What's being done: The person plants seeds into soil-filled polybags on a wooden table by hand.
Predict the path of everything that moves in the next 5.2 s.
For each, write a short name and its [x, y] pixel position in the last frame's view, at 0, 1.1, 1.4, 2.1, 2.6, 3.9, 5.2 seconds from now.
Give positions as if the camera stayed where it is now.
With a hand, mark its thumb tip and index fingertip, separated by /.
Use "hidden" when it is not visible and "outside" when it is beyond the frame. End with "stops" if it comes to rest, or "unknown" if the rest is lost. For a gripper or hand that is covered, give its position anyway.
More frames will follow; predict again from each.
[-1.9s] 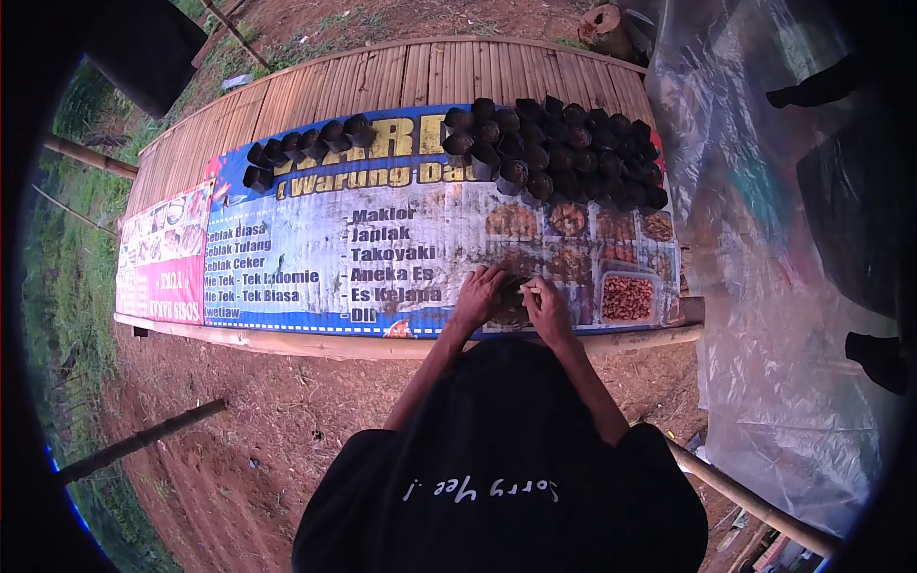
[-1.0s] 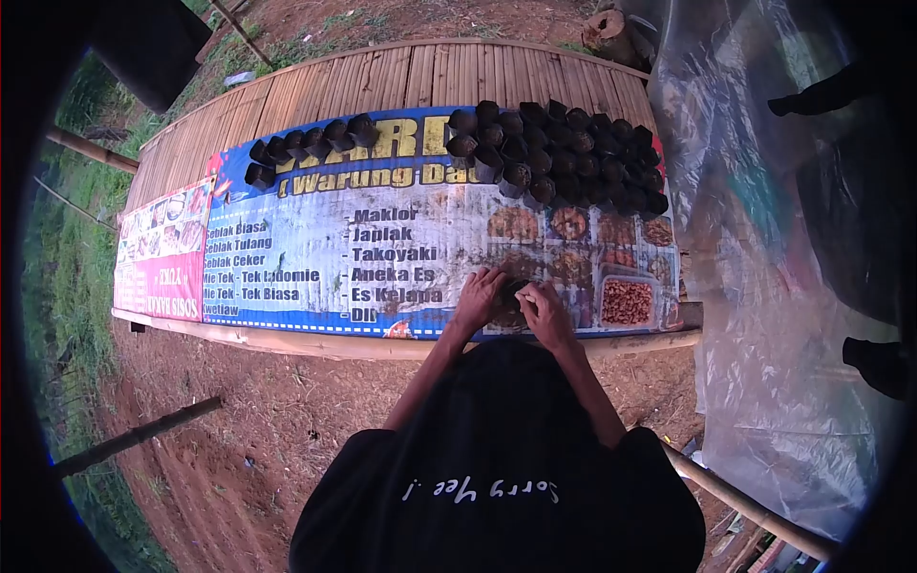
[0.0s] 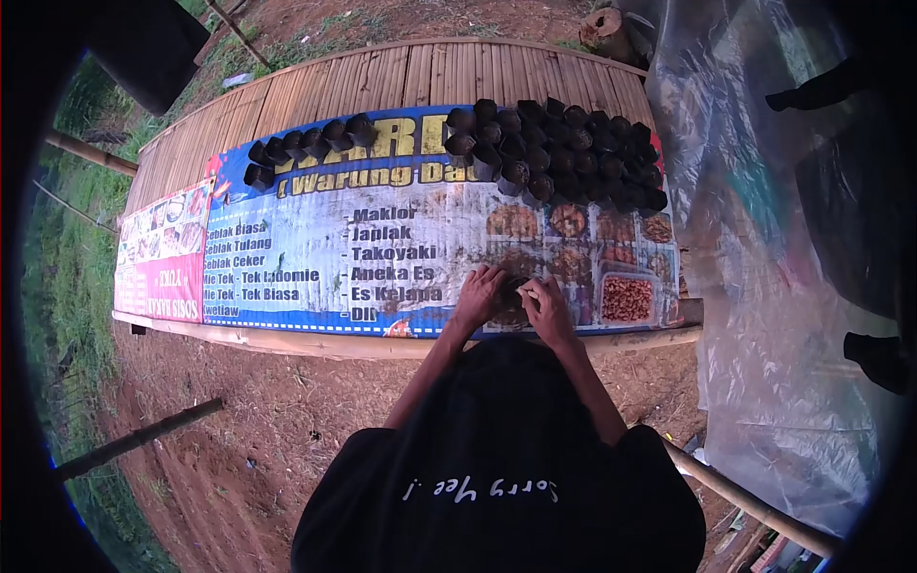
left hand: [507, 304]/[510, 276] [508, 303]/[509, 275] [509, 303]/[508, 276] [477, 307]/[495, 287] [471, 311]/[486, 291] [464, 291]/[470, 277] [479, 310]/[475, 281]
right hand: [523, 293]/[525, 288] [527, 292]/[530, 286] [527, 292]/[529, 288] [631, 301]/[642, 292] [621, 294]/[628, 287] [617, 297]/[622, 290] [520, 292]/[519, 290]

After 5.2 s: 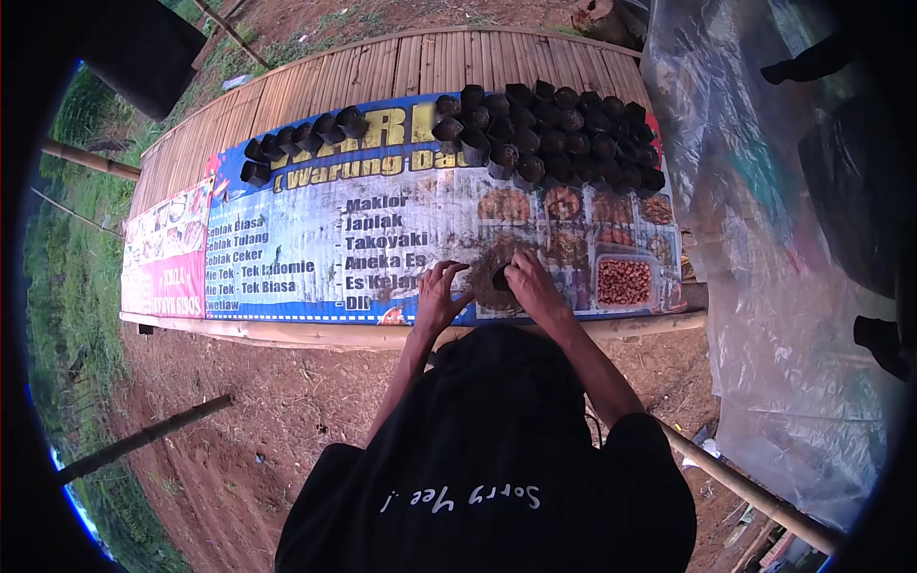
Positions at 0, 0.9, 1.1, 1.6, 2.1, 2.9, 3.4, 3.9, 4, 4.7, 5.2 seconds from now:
small black soil-filled polybag: [503, 279] [513, 275] [511, 275] [511, 275] [508, 278] [488, 275] [479, 278] [470, 275] [472, 275] [477, 273] [480, 277]
left hand: [471, 296]/[465, 266] [470, 294]/[463, 266] [471, 294]/[464, 266] [488, 287]/[482, 267] [495, 279]/[488, 278] [469, 280]/[469, 271] [460, 279]/[463, 272] [453, 274]/[452, 270] [454, 273]/[454, 269] [469, 261]/[463, 255] [465, 272]/[465, 268]
right hand: [512, 276]/[511, 274] [506, 277]/[516, 259] [508, 276]/[516, 258] [505, 273]/[516, 262] [521, 265]/[526, 256] [501, 276]/[504, 273] [495, 275]/[498, 277] [487, 273]/[492, 273] [489, 268]/[493, 268] [484, 280]/[489, 292] [491, 276]/[501, 282]

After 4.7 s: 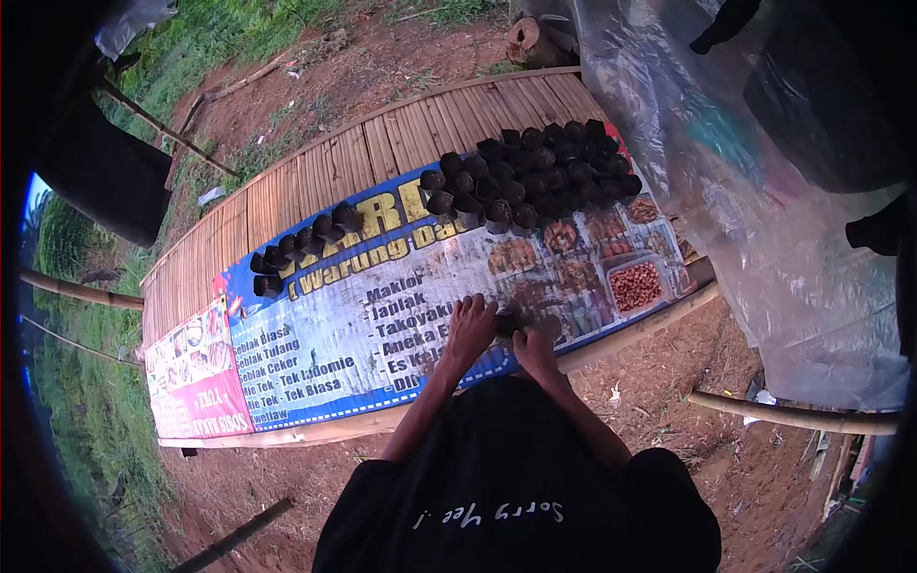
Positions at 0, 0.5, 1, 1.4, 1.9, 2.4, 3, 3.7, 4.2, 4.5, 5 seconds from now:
right hand: [515, 328]/[522, 337] [521, 323]/[530, 325] [521, 316]/[531, 317] [515, 325]/[531, 331] [521, 322]/[530, 328] [511, 318]/[528, 322] [521, 315]/[528, 316] [524, 316]/[533, 316] [517, 328]/[529, 333] [525, 322]/[532, 324] [529, 315]/[536, 317]

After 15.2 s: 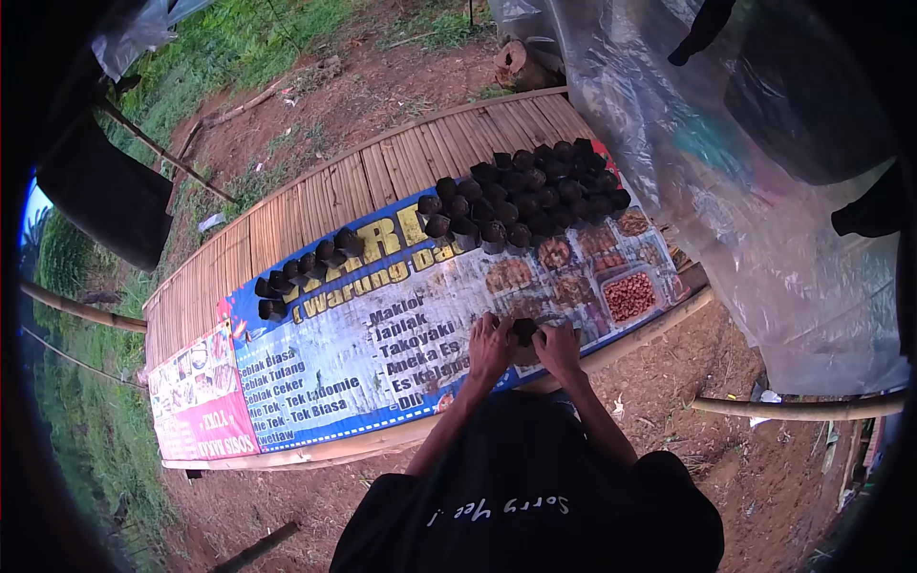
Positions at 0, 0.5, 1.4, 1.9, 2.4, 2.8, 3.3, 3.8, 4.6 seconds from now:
left hand: [511, 336]/[510, 321] [513, 334]/[508, 321] [517, 323]/[511, 315] [508, 334]/[504, 323] [507, 317]/[498, 315] [505, 331]/[501, 325] [508, 322]/[501, 320] [509, 326]/[501, 321] [500, 330]/[497, 324]

